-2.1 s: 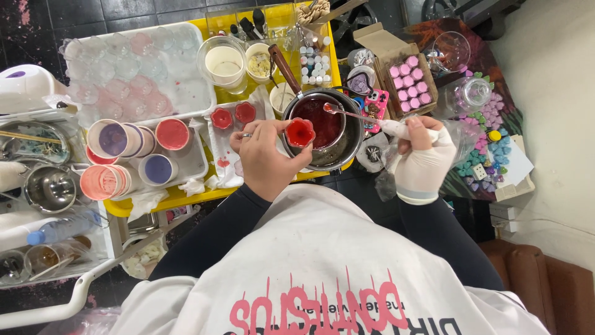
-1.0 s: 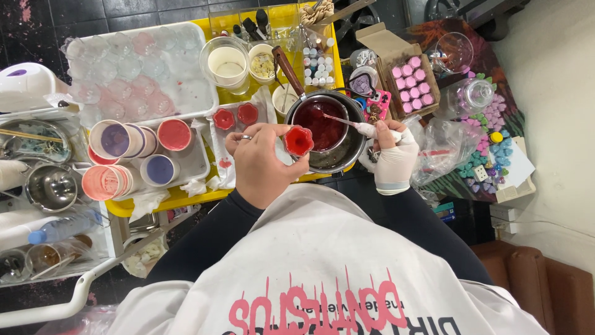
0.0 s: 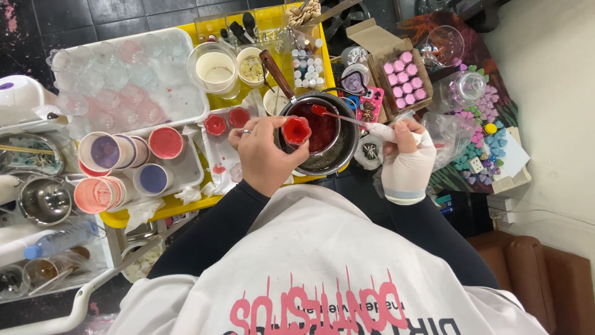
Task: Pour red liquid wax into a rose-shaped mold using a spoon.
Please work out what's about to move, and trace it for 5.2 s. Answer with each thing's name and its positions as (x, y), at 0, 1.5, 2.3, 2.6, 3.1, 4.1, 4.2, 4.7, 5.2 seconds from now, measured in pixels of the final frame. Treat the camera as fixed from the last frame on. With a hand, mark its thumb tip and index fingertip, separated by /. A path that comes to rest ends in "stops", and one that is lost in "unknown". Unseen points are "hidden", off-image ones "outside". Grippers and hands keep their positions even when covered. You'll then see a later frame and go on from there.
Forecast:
red rose-shaped mold: (296, 130) (297, 129) (295, 127) (294, 126) (293, 126) (293, 124) (293, 124) (293, 136) (285, 144)
metal spoon with white wrapped handle: (366, 126) (348, 138) (345, 145) (342, 148) (338, 156) (331, 162) (331, 161) (344, 163) (333, 175)
left hand: (305, 143)/(286, 122) (308, 141)/(283, 125) (308, 140)/(279, 122) (306, 138)/(278, 123) (307, 140)/(278, 121) (305, 137)/(278, 122) (306, 137)/(278, 123) (303, 147)/(279, 132) (295, 157)/(277, 135)
right hand: (403, 127)/(401, 125) (377, 138)/(376, 139) (372, 157)/(372, 150) (359, 166)/(364, 153) (348, 178)/(358, 166) (335, 187)/(338, 174) (336, 186)/(339, 174) (360, 182)/(364, 175) (356, 192)/(347, 193)

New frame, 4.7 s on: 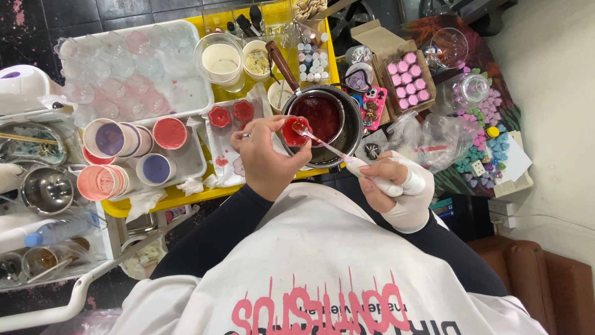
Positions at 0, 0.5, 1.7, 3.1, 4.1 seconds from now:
red rose-shaped mold: (296, 131) (288, 139) (268, 138) (297, 132) (298, 134)
metal spoon with white wrapped handle: (347, 159) (336, 171) (340, 128) (350, 150) (348, 148)
left hand: (306, 144)/(282, 127) (298, 153)/(280, 130) (282, 150)/(256, 131) (308, 145)/(288, 123) (309, 149)/(288, 125)
right hand: (363, 179)/(367, 172) (358, 189)/(350, 190) (355, 141)/(356, 133) (375, 168)/(378, 160) (375, 161)/(377, 153)

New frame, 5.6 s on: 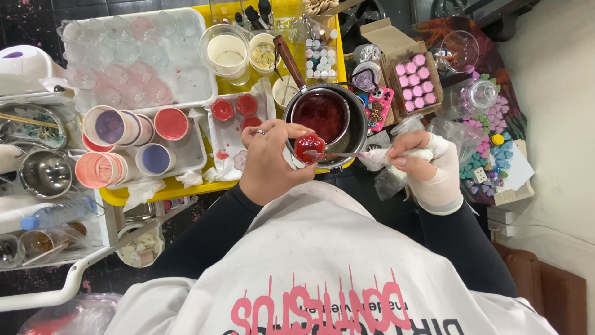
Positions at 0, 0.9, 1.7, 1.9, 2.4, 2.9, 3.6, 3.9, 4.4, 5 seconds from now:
red rose-shaped mold: (310, 148) (309, 152) (307, 166) (307, 168) (307, 170) (305, 154) (287, 145) (284, 145) (302, 128) (316, 127)
metal spoon with white wrapped handle: (364, 155) (369, 154) (367, 155) (369, 152) (365, 144) (387, 135) (351, 123) (353, 125) (373, 126) (368, 142)
left hand: (312, 165)/(302, 137) (312, 170)/(303, 140) (305, 185)/(303, 155) (308, 188)/(302, 156) (306, 194)/(305, 159) (308, 173)/(301, 145) (298, 160)/(276, 137) (295, 159)/(273, 138) (311, 142)/(290, 119) (324, 142)/(307, 118)
right hand: (400, 163)/(397, 155) (404, 161)/(400, 152) (405, 152)/(399, 148) (405, 148)/(399, 145) (402, 140)/(396, 134) (433, 137)/(427, 133) (368, 136)/(368, 128) (373, 131)/(373, 125) (402, 140)/(405, 135) (398, 152)/(396, 146)

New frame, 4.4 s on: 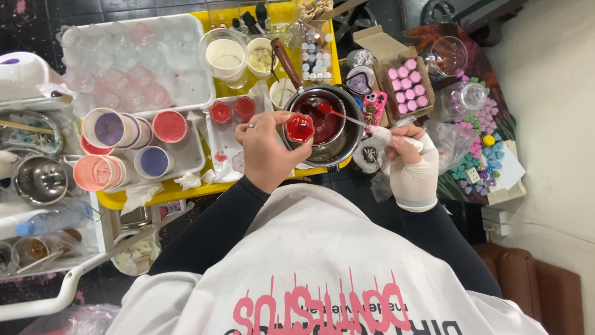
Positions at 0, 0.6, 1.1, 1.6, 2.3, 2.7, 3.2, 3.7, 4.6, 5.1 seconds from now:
red rose-shaped mold: (299, 128) (313, 127) (310, 127) (311, 128) (307, 125) stops
metal spoon with white wrapped handle: (369, 127) (364, 142) (361, 141) (362, 142) (361, 148) (358, 148) (354, 150) (348, 152) (344, 159) (343, 157)
left hand: (308, 142)/(288, 120) (322, 142)/(305, 119) (320, 141)/(302, 118) (320, 141)/(301, 119) (318, 139)/(297, 118) (319, 137)/(298, 116) (318, 137)/(296, 117) (318, 140)/(296, 117) stops
right hand: (398, 140)/(401, 134) (394, 151)/(392, 145) (391, 149)/(389, 145) (389, 151)/(388, 146) (387, 160)/(382, 155) (379, 163)/(375, 157) (374, 166)/(371, 160) (367, 166)/(365, 162) (357, 178)/(356, 174) (359, 174)/(360, 170)

